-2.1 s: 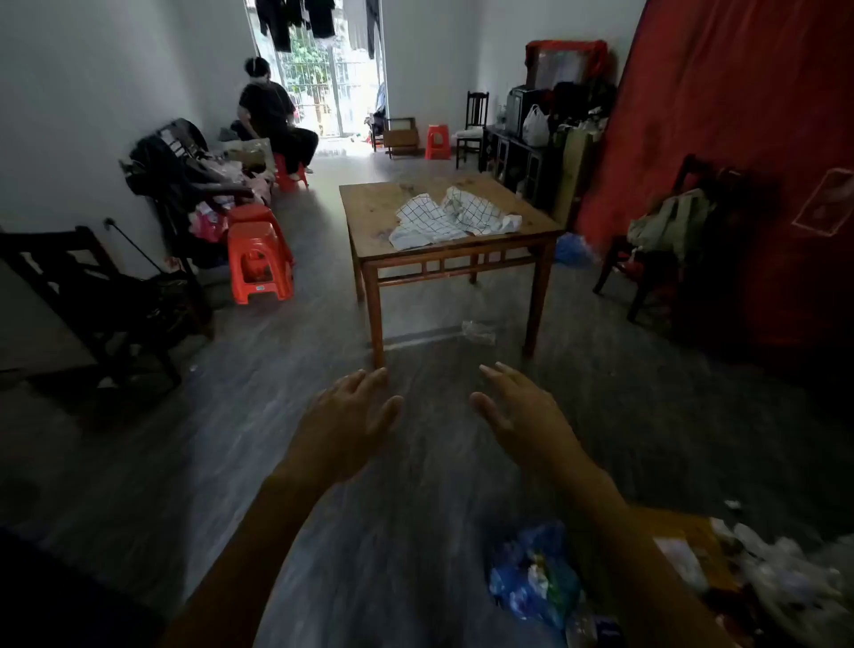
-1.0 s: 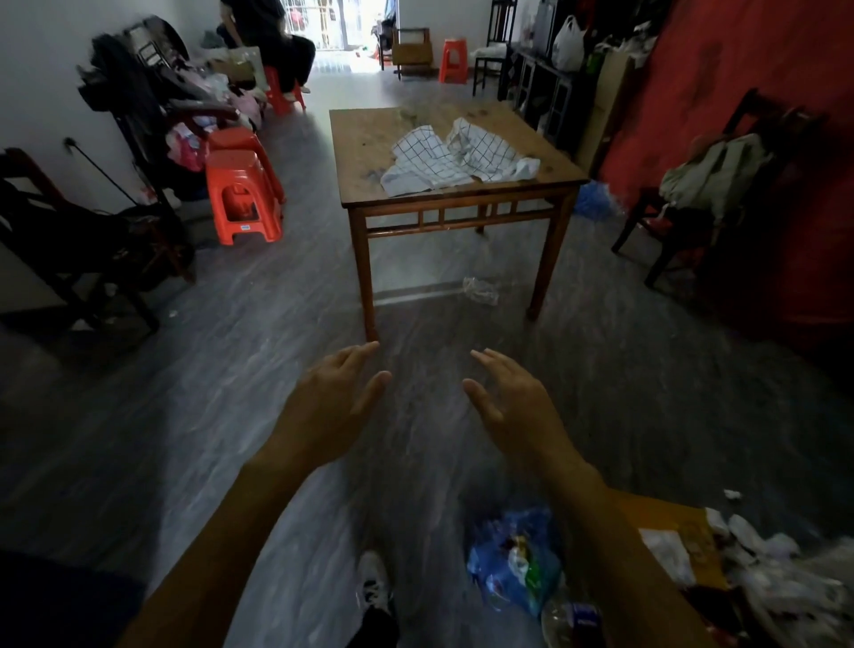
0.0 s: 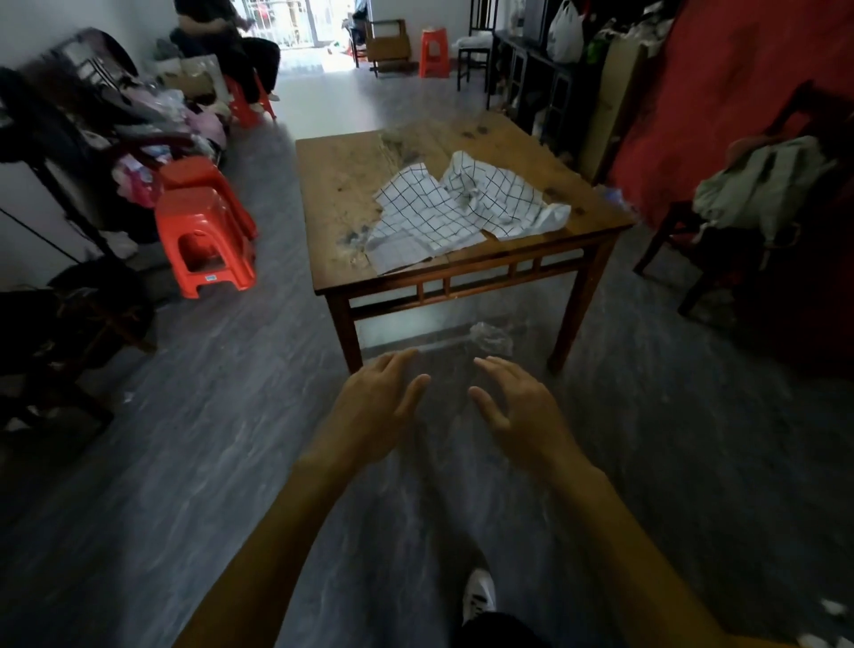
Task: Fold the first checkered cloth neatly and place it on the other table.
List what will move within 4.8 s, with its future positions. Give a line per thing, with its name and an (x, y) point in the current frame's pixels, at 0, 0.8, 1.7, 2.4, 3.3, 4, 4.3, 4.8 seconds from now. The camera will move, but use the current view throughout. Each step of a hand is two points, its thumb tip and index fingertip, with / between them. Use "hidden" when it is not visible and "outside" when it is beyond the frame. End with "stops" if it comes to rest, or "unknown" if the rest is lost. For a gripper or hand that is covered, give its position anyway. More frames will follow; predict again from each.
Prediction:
white checkered cloth: (428, 208) (428, 208) (428, 208) (428, 208) (399, 164) (387, 135) (396, 132) (397, 80)
left hand: (428, 376)/(418, 345) (417, 232)/(408, 218) (404, 193)/(395, 188) (394, 191)/(377, 180) (390, 141)/(383, 133) (377, 100)/(383, 98) (373, 113)/(371, 115) (361, 55)/(361, 56)
right hand: (471, 388)/(477, 354) (445, 245)/(447, 230) (421, 197)/(422, 193) (422, 203)/(421, 204) (393, 134)/(389, 131) (403, 104)/(393, 80) (415, 88)/(416, 93) (422, 49)/(426, 53)

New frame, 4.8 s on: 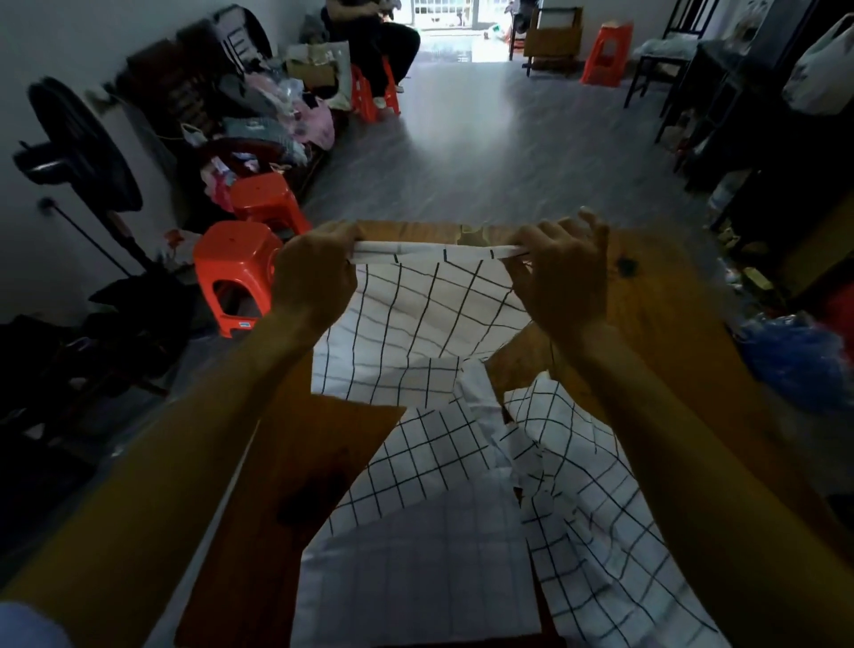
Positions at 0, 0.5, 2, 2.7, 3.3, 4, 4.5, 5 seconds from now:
white checkered cloth: (420, 314) (373, 376) (368, 515) (376, 483) (370, 474) (382, 466) (379, 455) (379, 474)
left hand: (356, 241)/(359, 239) (280, 380)/(297, 359) (285, 483)/(295, 480) (328, 434)/(329, 434) (325, 446)/(323, 414) (324, 527)/(348, 469) (333, 508)/(357, 457) (320, 518)/(348, 476)
right hand: (506, 242)/(515, 246) (478, 387)/(487, 383) (436, 500)/(446, 496) (433, 447)/(437, 417) (375, 500)/(395, 471) (405, 561)/(414, 512) (432, 537)/(427, 487) (439, 567)/(433, 502)

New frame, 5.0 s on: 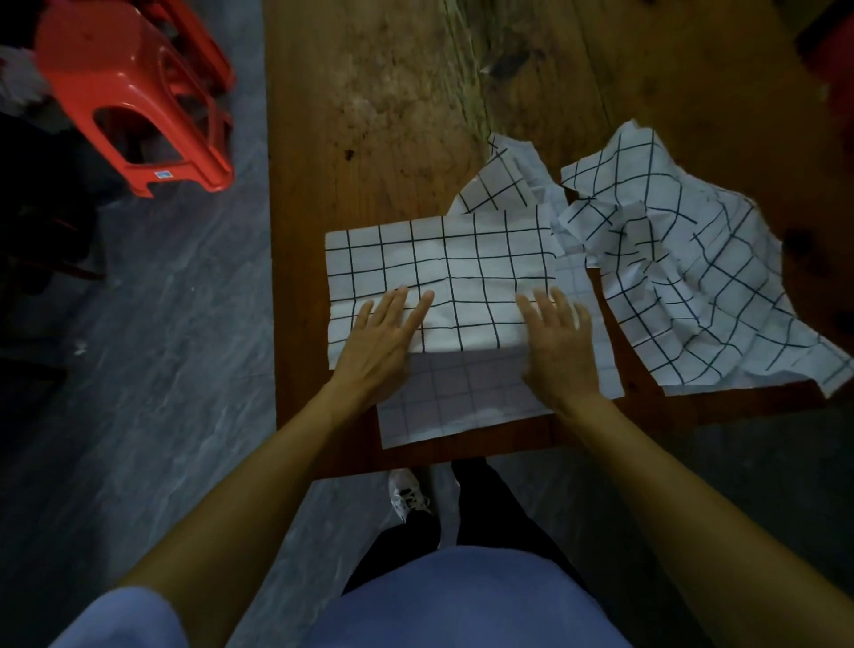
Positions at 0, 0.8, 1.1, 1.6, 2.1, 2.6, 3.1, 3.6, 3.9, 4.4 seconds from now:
white checkered cloth: (443, 285) (446, 304) stops
left hand: (397, 339)/(425, 286) (446, 348)/(434, 306) (443, 355)/(422, 312) (428, 328)/(405, 293) (437, 318)/(414, 283) (432, 318)/(406, 279) (414, 344)/(382, 304) (430, 348)/(405, 306) (410, 348)/(386, 307) (424, 342)/(396, 301)
right hand: (538, 357)/(521, 297) (473, 346)/(479, 308) (474, 351)/(487, 304) (450, 316)/(455, 280) (453, 317)/(458, 277) (494, 307)/(500, 274) (502, 326)/(506, 288) (469, 333)/(471, 296) (500, 327)/(510, 285) (498, 323)/(504, 284)

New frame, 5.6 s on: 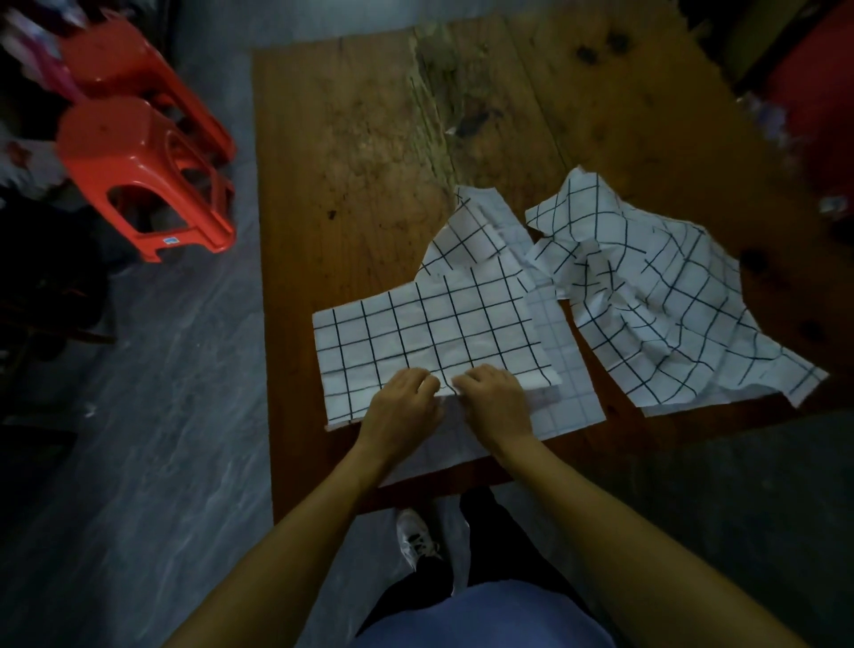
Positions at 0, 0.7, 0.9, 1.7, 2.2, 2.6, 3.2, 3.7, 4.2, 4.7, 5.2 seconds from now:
white checkered cloth: (430, 341) (437, 328) (451, 356) (532, 327) (554, 310) (539, 273) (517, 256) (519, 252) (508, 243) (520, 248) (522, 260)
left hand: (433, 401)/(429, 394) (394, 311)/(399, 290) (413, 319)/(416, 271) (480, 290)/(477, 300) (494, 295)/(488, 281) (462, 271)/(450, 278) (523, 195)/(524, 184) (502, 187)/(506, 179) (464, 166)/(475, 173) (473, 167)/(474, 186) (510, 187)/(515, 188)
right hand: (464, 399)/(458, 387) (470, 300)/(457, 294) (495, 307)/(476, 297) (611, 256)/(585, 293) (596, 220)/(586, 251) (598, 167)/(588, 184) (514, 189)/(519, 183) (524, 184)/(526, 164) (553, 180)/(551, 186) (571, 183)/(565, 186) (541, 174)/(532, 170)

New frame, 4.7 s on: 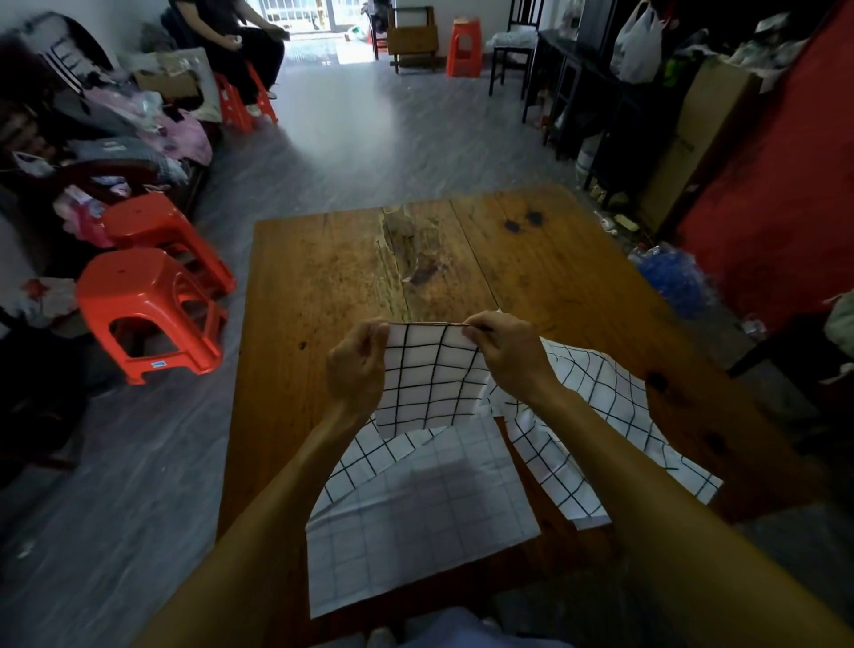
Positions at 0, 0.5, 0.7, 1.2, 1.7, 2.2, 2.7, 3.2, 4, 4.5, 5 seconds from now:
white checkered cloth: (430, 375) (430, 385) (432, 376) (447, 382) (452, 363) (458, 367) (455, 374) (436, 365) (441, 355) (448, 355) (440, 359)
left hand: (386, 320)/(393, 331) (416, 332)/(421, 332) (405, 346)/(411, 345) (398, 369)/(403, 365) (413, 369)/(399, 347) (394, 374)/(401, 377) (438, 336)/(440, 329) (390, 313)/(392, 315) (384, 311)/(393, 310) (389, 309)/(402, 309) (412, 309)/(426, 314)
right hand: (466, 328)/(463, 329) (439, 323)/(434, 320) (444, 321)/(442, 316) (452, 298)/(451, 309) (464, 301)/(459, 305) (473, 291)/(472, 284) (441, 326)/(436, 321) (470, 320)/(474, 315) (483, 314)/(487, 297) (485, 312)/(487, 301) (450, 317)/(450, 311)

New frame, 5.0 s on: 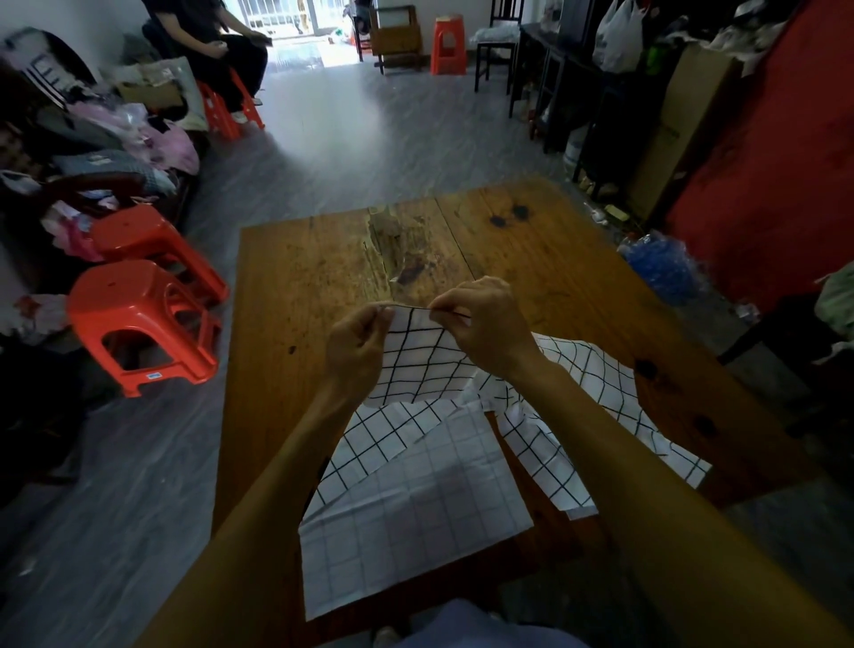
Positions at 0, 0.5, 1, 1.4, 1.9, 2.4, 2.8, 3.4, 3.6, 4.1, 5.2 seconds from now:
white checkered cloth: (420, 357) (423, 382) (430, 364) (466, 330) (449, 366) (465, 347) (454, 352) (439, 351) (442, 368) (436, 367) (441, 352)
left hand: (390, 308)/(404, 312) (404, 325)/(411, 324) (389, 328)/(394, 332) (366, 342)/(373, 344) (429, 330)/(431, 330) (415, 345)/(408, 337) (428, 332)/(425, 333) (422, 315)/(444, 305) (422, 303)/(439, 298) (412, 297)/(415, 294) (403, 320)/(403, 305)
right hand: (429, 314)/(429, 308) (411, 306)/(408, 303) (447, 271)/(443, 284) (504, 244)/(498, 250) (457, 297)/(453, 292) (484, 268)/(483, 259) (475, 283)/(469, 273) (461, 320)/(457, 296) (457, 328)/(454, 325) (458, 342)/(461, 350) (474, 304)/(461, 305)

